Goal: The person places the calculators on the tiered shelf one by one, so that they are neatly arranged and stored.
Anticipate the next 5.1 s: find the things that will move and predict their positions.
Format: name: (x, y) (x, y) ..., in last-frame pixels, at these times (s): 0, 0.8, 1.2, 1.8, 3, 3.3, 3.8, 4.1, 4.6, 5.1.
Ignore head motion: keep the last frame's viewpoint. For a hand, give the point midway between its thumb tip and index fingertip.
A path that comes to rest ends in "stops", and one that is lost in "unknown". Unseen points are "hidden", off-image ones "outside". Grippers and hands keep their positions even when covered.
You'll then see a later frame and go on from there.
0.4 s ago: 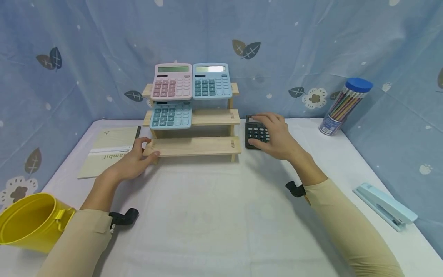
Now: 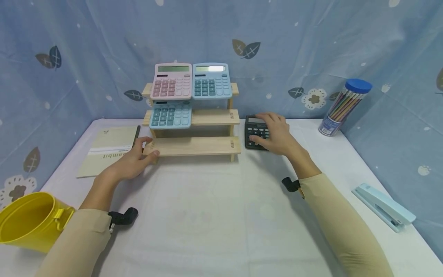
black calculator: (260, 132) (259, 131) (259, 132) (259, 132) (257, 126) (256, 124) (249, 126) (239, 127) (227, 128) (221, 128)
right hand: (255, 126) (255, 121) (254, 124) (254, 128) (255, 118) (255, 117) (248, 120) (239, 123) (224, 126) (215, 128)

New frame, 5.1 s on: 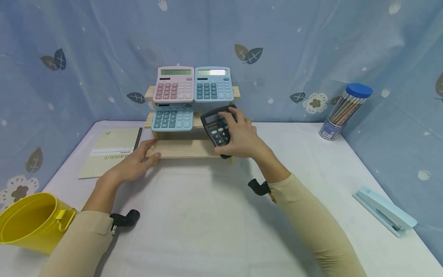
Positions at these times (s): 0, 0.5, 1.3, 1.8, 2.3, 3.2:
black calculator: (222, 131) (218, 126) (215, 122) (212, 121) (212, 118) (212, 115)
right hand: (217, 130) (211, 128) (211, 128) (209, 128) (209, 122) (209, 120)

